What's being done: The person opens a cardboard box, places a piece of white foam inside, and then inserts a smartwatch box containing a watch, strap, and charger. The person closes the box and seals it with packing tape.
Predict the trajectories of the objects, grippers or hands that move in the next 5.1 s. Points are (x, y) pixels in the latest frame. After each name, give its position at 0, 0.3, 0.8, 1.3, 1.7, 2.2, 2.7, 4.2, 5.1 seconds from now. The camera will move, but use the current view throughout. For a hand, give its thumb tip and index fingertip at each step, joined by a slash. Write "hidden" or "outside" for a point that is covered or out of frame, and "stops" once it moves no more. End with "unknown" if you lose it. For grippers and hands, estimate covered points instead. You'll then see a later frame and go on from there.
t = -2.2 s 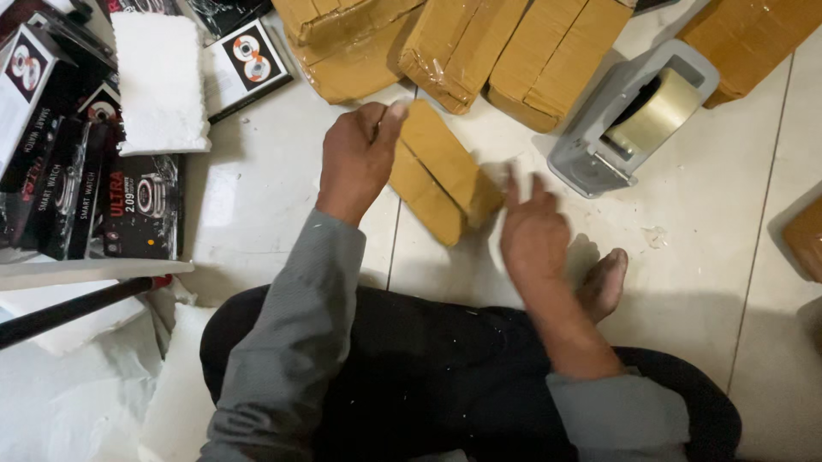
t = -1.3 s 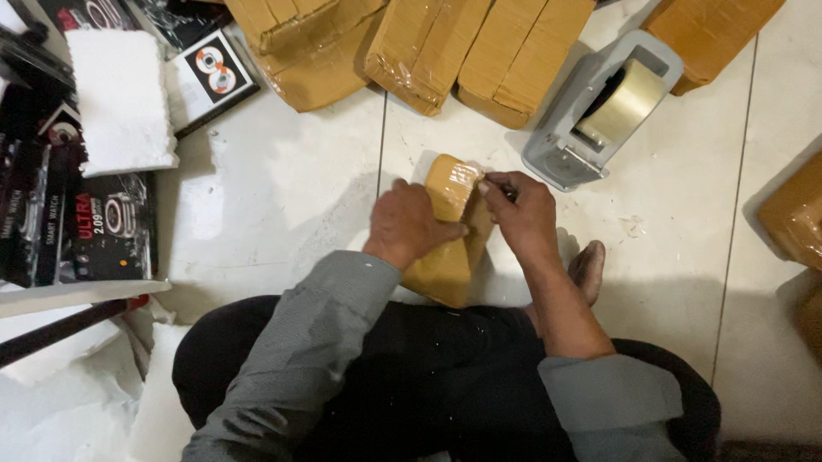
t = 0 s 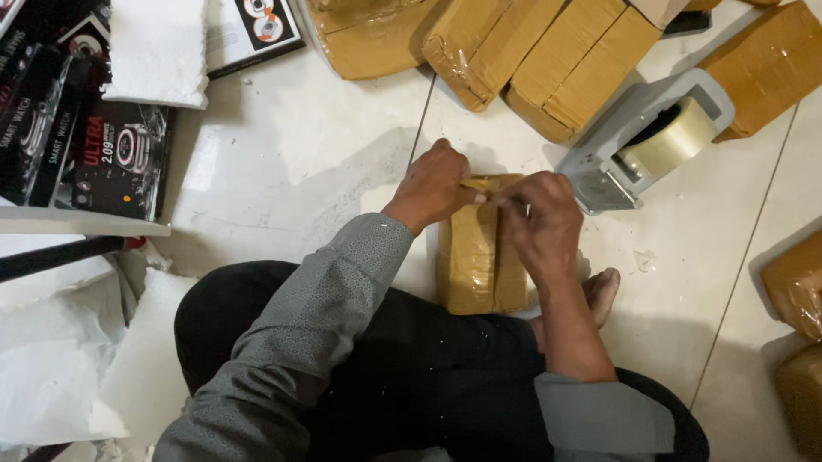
rough-edged white foam slab: (157, 41) (157, 41) (157, 41) (157, 41) (157, 41) (157, 41) (157, 41) (157, 41) (144, 18)
left hand: (478, 201)/(459, 186) (489, 191)/(477, 187) (493, 186)/(470, 189) (511, 185)/(486, 193) (473, 150)/(450, 143) (467, 191)/(449, 168) (460, 176)/(438, 143) (435, 172)/(408, 172) (245, 42)/outside
right hand: (505, 203)/(507, 198) (515, 187)/(512, 189) (512, 188)/(507, 189) (525, 188)/(513, 194) (546, 191)/(533, 202) (488, 222)/(502, 221) (531, 197)/(536, 197) (509, 206)/(523, 210) (517, 215)/(537, 190)

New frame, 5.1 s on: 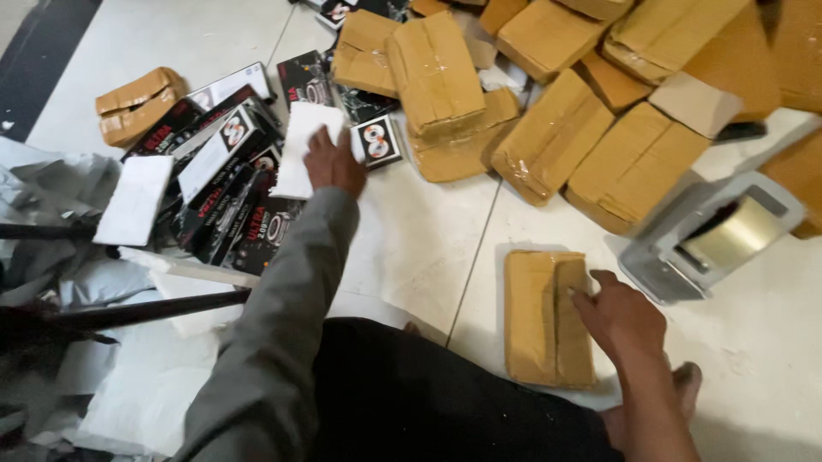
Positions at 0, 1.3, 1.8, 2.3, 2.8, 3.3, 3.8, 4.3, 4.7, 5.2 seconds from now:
brown taped cardboard box: (548, 318) (494, 302) (489, 273) (504, 285) (496, 285) (495, 271) (494, 260) (477, 283) (485, 289) (496, 280)
rough-edged white foam slab: (310, 150) (493, 216) (518, 243) (495, 237) (470, 247) (471, 236) (487, 207) (468, 211) (472, 248) (478, 226)
left hand: (367, 162)/(345, 126) (508, 238)/(471, 204) (520, 248)/(516, 231) (503, 255)/(471, 222) (479, 239)/(476, 247) (464, 228)/(479, 227) (494, 229)/(469, 192) (474, 227)/(458, 215) (479, 280)/(455, 269) (486, 243)/(483, 227)
right hand: (574, 295)/(596, 275) (518, 314)/(514, 312) (458, 338)/(473, 287) (499, 323)/(512, 283) (545, 294)/(538, 265) (535, 305)/(537, 303) (524, 295)/(528, 281) (520, 300)/(517, 268) (523, 301)/(525, 288) (573, 303)/(562, 290)

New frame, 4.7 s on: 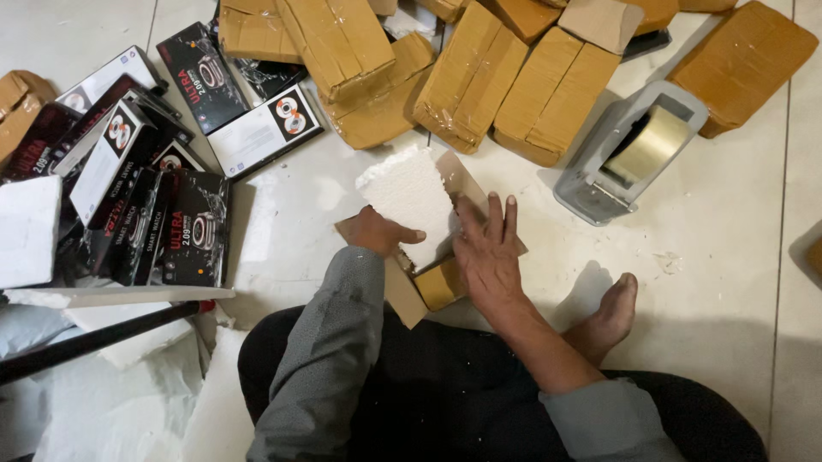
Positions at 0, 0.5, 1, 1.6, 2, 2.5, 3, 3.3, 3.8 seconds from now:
brown taped cardboard box: (424, 244) (428, 231) (422, 239) (430, 241) (431, 243) (437, 228) (450, 227) (458, 233) (455, 233)
rough-edged white foam slab: (408, 205) (405, 180) (442, 223) (438, 238) (442, 241) (443, 228) (458, 218) (466, 223) (451, 211)
left hand: (421, 236)/(396, 229) (418, 197)/(415, 181) (456, 234)/(438, 214) (400, 200)/(402, 202) (443, 250)/(411, 209) (445, 222)/(447, 180) (454, 252)/(472, 193) (464, 238)/(484, 196) (478, 241)/(482, 196)
right hand: (463, 248)/(462, 235) (509, 240)/(497, 229) (503, 242)/(496, 244) (510, 246)/(504, 241) (509, 243)/(508, 238) (506, 285)/(507, 281) (492, 303)/(497, 303) (495, 309)/(504, 310) (489, 280)/(493, 270)

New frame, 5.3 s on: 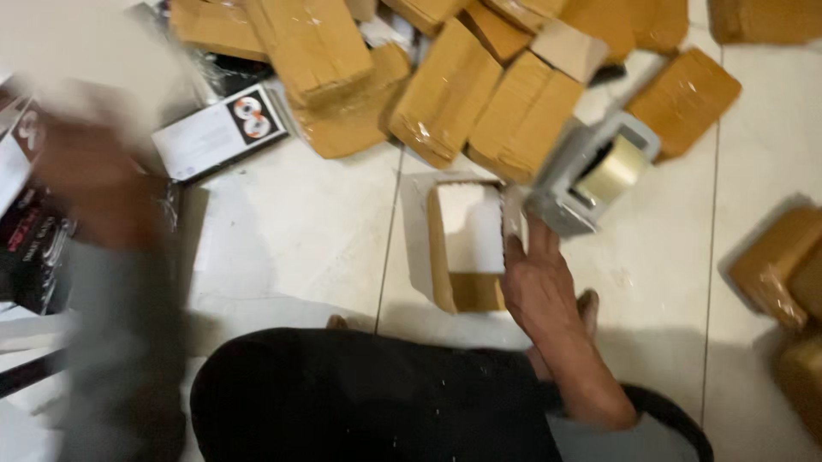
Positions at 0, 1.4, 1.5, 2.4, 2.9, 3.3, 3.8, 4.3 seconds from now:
brown taped cardboard box: (470, 244) (454, 274) stops
smooth white foam sheet: (77, 58) (519, 227) (520, 232) (513, 235) (503, 241) (546, 231) (529, 238) (518, 239)
small white foam strip: hidden hidden hidden hidden hidden (445, 198) (442, 227) (445, 220)
left hand: (92, 91)/(52, 71) (467, 225)/(461, 215) (466, 222)/(457, 212) (463, 223)/(449, 210) (453, 215)/(432, 210) (453, 205)/(445, 199) (474, 223)/(470, 179) (489, 230)/(470, 200)
right hand: (506, 275)/(512, 233) (544, 238)/(570, 216) (543, 241)/(564, 217) (535, 243)/(545, 223) (511, 249)/(524, 231) (561, 231)/(575, 215) (547, 235)/(551, 217) (528, 242)/(535, 220)

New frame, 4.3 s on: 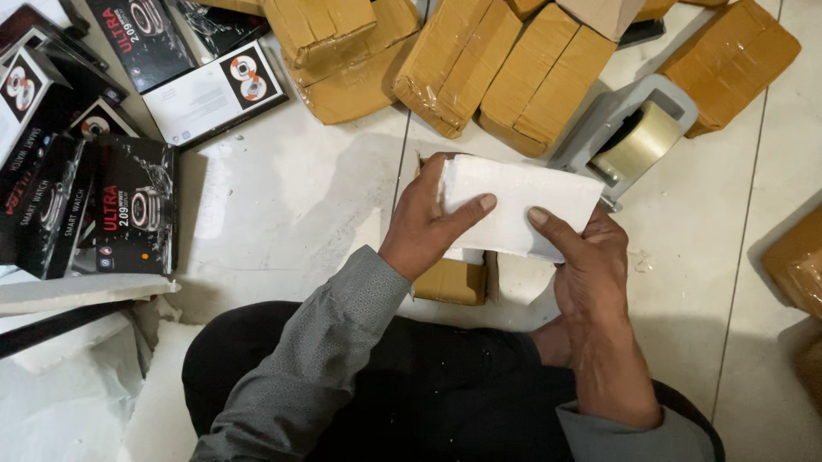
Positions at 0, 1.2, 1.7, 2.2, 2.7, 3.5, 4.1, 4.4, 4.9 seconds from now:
brown taped cardboard box: (452, 257) (452, 257) (451, 232) (456, 247) (455, 251) (457, 239) (450, 236) (448, 230) (444, 227)
smooth white foam sheet: (523, 208) (661, 263) stops
small white foam strip: hidden (484, 213) (577, 180) (461, 201) (459, 231) (463, 205) (439, 207) (442, 193) (438, 192)
left hand: (494, 200)/(476, 169) (486, 198)/(478, 175) (454, 295)/(440, 237) (458, 299)/(455, 278) (459, 309)/(447, 301) (448, 328)/(450, 318) (453, 316)/(451, 312) (445, 318)/(447, 311) (453, 310)/(451, 305)
right hand: (537, 217)/(547, 193) (523, 226)/(530, 202) (609, 194)/(609, 167) (476, 226)/(479, 215) (485, 246)/(484, 251) (496, 212)/(496, 220) (449, 225)/(441, 201) (451, 214)/(452, 187) (447, 204)/(440, 182)

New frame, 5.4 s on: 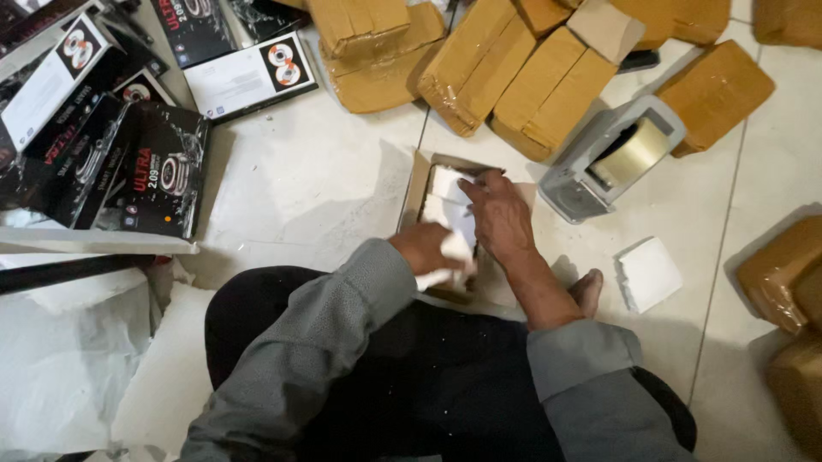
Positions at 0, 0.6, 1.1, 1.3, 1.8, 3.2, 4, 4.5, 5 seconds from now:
brown taped cardboard box: (456, 227) (453, 230) (448, 231) (450, 231) (453, 234) (440, 234) stops
small white foam strip: (444, 261) (457, 245) (457, 272) (458, 272) (454, 279) hidden (453, 273) stops
black and white smartwatch box: (249, 77) (249, 77) (249, 77) (249, 77) (249, 77) (266, 96) (527, 195) (510, 219) (532, 211)
left hand: (469, 267)/(450, 231) (448, 247)/(450, 230) (449, 282)/(447, 266) (447, 284)/(448, 264) (441, 289)/(423, 263) (285, 139)/(256, 72) (492, 181)/(492, 175) (512, 195)/(501, 201) (503, 201)/(501, 218)
right hand: (480, 209)/(465, 186) (473, 209)/(469, 194) (472, 210)/(465, 197) (471, 208)/(466, 195) (486, 208)/(481, 199) (436, 265)/(442, 244) (524, 224)/(527, 205) (528, 223)/(549, 185) (572, 212)/(569, 190)

